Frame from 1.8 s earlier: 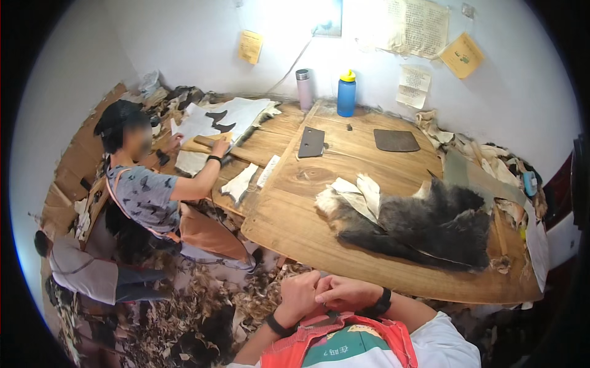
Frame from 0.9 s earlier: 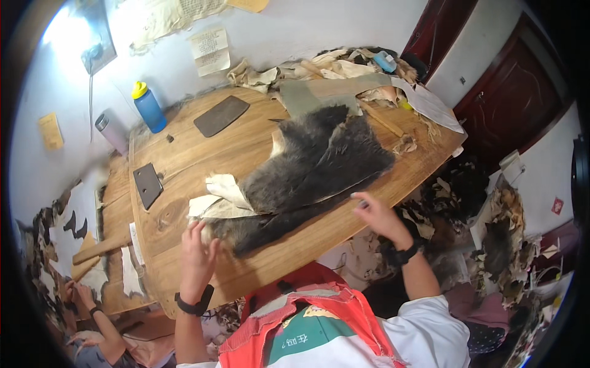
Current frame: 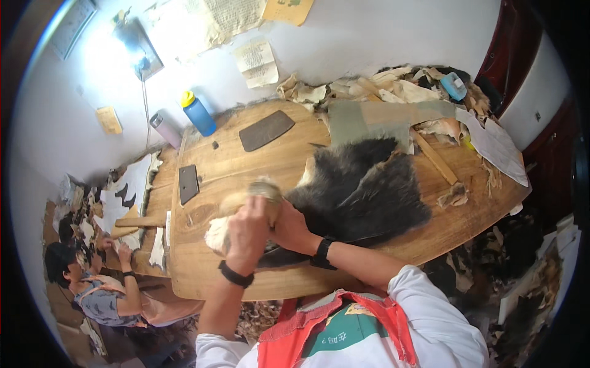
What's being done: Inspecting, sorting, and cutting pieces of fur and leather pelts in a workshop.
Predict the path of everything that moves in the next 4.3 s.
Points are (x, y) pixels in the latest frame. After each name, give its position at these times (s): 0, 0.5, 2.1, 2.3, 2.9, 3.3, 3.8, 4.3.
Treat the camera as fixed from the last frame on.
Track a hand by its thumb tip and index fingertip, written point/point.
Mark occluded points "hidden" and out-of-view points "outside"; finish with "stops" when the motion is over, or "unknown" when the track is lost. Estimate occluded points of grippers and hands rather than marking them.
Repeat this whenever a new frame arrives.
dark grey fur pelt: (350, 195) (459, 149) (306, 246) (295, 243) (314, 224) (343, 215) (334, 241) (334, 241)
large tan and grey fur pelt: (281, 256) (335, 207) (371, 252) (346, 261) (346, 261) (346, 261) (346, 261) (334, 273)
left hand: (258, 212)/(261, 202) (313, 166)/(309, 159) (270, 313)/(267, 310) (281, 278)/(278, 264) (201, 242)/(208, 236) (217, 240)/(224, 234) (249, 273)/(237, 268) (241, 289)/(239, 279)
right hand: (263, 229)/(277, 194) (524, 115)/(506, 103) (268, 268)/(261, 256) (364, 197)/(380, 176) (359, 160)/(354, 157) (396, 185)/(398, 169) (437, 250)/(439, 253) (391, 283)/(393, 265)

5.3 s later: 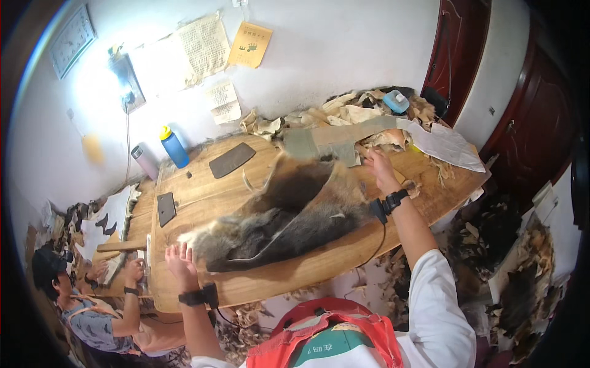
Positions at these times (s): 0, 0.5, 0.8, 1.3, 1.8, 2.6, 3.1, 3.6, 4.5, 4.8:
large tan and grey fur pelt: (290, 225) (277, 223) (282, 219) (281, 222) (283, 224) (284, 289) (350, 339) (354, 319) hidden hidden
left hand: (172, 248)/(174, 241) (216, 262)/(215, 259) (213, 262)/(211, 262) (197, 267)/(204, 260) (200, 277)/(199, 267) (195, 335)/(198, 328) (284, 320)/(286, 316) (294, 316)/(293, 309) (281, 287)/(281, 285) (315, 311)/(313, 312)
right hand: (373, 149)/(365, 152) (332, 170)/(336, 169) (340, 167)/(342, 169) (364, 200)/(366, 194) (346, 213)/(357, 202) (354, 288)/(348, 276) (409, 339)/(409, 332) (400, 324)/(399, 321) (371, 266)/(370, 268) (370, 321)/(371, 320)

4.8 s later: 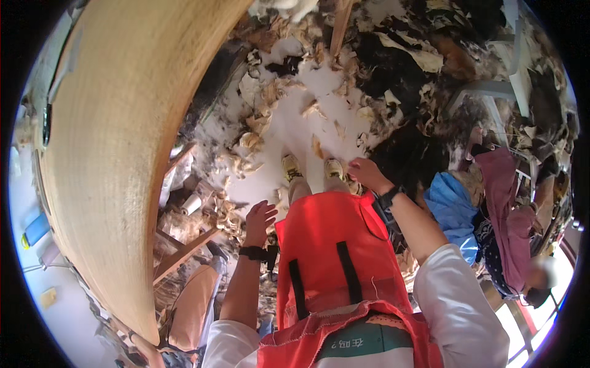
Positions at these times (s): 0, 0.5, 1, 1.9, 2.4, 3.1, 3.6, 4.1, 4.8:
black-handled scissors: (51, 130) (51, 130) (51, 130) (51, 130) (51, 130) (51, 130) (65, 124) (87, 35) (103, 26)
left hand: (264, 203)/(266, 200) (275, 221)/(279, 203) (90, 232)/(93, 209) (162, 220)/(123, 217) (152, 227)/(118, 228) (144, 228)/(107, 230) (83, 110)/(71, 112) (88, 27)/(81, 29) (66, 63)/(61, 75)
right hand: (348, 171)/(349, 166) (407, 145)/(404, 142) outside unknown

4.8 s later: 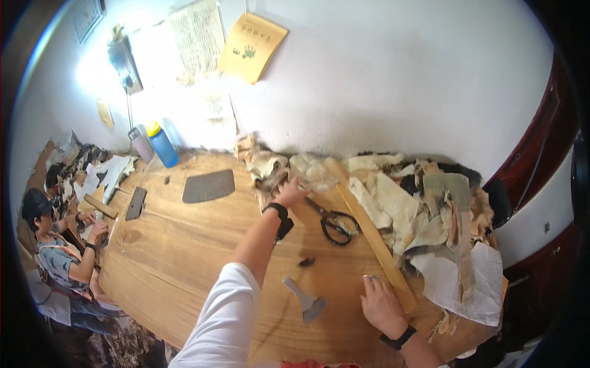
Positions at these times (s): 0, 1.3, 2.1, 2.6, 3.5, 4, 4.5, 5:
black-handled scissors: (332, 221) (349, 242) (276, 326) (261, 319) (247, 289) (296, 293) (273, 343) (251, 335)
cream hide piece: (269, 168) (239, 257) (231, 262) (216, 268) (217, 299) stops
tan and grey fur piece: (246, 147) (246, 147) (246, 147) (246, 147) (245, 245) (235, 261) (236, 268) (230, 274)
left hand: (303, 192)/(293, 178) (249, 311)/(245, 307) (236, 318)/(238, 322) (210, 333)/(211, 337) (203, 328)/(202, 325) (197, 287)/(192, 274) (199, 304)/(202, 306) (204, 323)/(207, 328)
right hand: (363, 295)/(367, 275) (341, 266)/(343, 264) (261, 323)/(263, 342) (235, 325)/(252, 335) (249, 279)/(246, 273) (288, 303)/(293, 293) (251, 353)/(264, 349) (228, 340)/(245, 350)

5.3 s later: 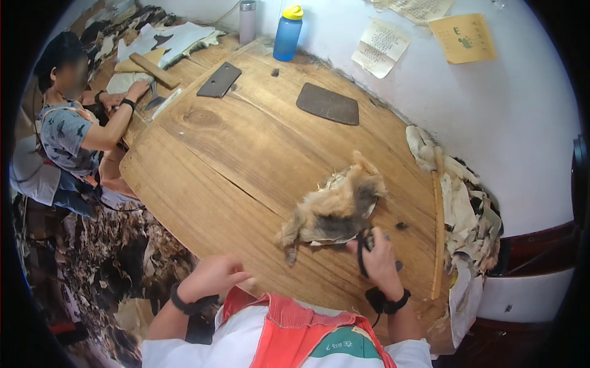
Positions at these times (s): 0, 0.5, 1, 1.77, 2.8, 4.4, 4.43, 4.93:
black-handled scissors: (364, 245) (359, 185) (495, 198) (386, 245) (407, 261) (335, 286) (334, 285) (386, 267)
tan and grey fur piece: (336, 206) (333, 207) (458, 174) (462, 180) stops
small dark fur tuft: (401, 225) (401, 225) (401, 225) (401, 225) (404, 229) (291, 271) (289, 272) hidden
left hand: (250, 276)/(242, 277) (295, 278)/(308, 255) (302, 264)/(309, 249) (216, 257)/(210, 246) (257, 246)/(258, 247) (286, 270)/(291, 262) (285, 272)/(289, 264) (155, 242)/(149, 229)
right hand: (347, 245)/(365, 246) (352, 204)/(368, 195) (480, 200)/(485, 200) (381, 258)/(395, 248) (400, 271)/(418, 270) (343, 301)/(352, 285) (342, 301)/(351, 286) (379, 281)/(389, 275)

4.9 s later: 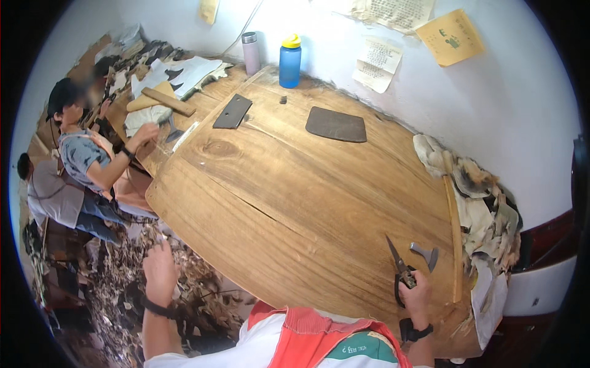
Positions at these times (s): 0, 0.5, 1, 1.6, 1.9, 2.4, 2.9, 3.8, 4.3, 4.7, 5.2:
black-handled scissors: (402, 270) (422, 284) (423, 303) (424, 313) (428, 309) (424, 301) (420, 289) (437, 303) (440, 305) (450, 306) (450, 300)
dark rounded scraper plate: (336, 124) (336, 124) (336, 124) (336, 124) (336, 124) (336, 124) (336, 124) (338, 125) (348, 112) (368, 112) (368, 112)
flared metal skiving knife: (426, 255) (426, 255) (426, 255) (426, 255) (426, 255) (426, 255) (426, 255) (426, 255) (426, 255) (426, 255) (420, 241)
small grey fur clump: (283, 99) (283, 99) hidden hidden hidden (248, 182) hidden hidden hidden hidden hidden
left hand: (178, 263)/(172, 250) (293, 166)/(289, 163) (278, 102)/(271, 99) (322, 92)/(306, 82) (333, 101)/(330, 96) (246, 191)/(248, 191) (227, 265)/(225, 257) (323, 142)/(304, 125) (326, 123)/(313, 107) (393, 193)/(389, 186) (397, 228)/(400, 221)
right hand: (397, 285)/(406, 279) (416, 294)/(422, 293) (420, 309)/(421, 310) (417, 317)/(420, 318) (421, 313)/(425, 312) (419, 308)/(426, 307) (417, 299)/(424, 298) (429, 320)/(441, 312) (436, 318)/(444, 312) (444, 314)/(452, 309) (417, 332)/(428, 328)

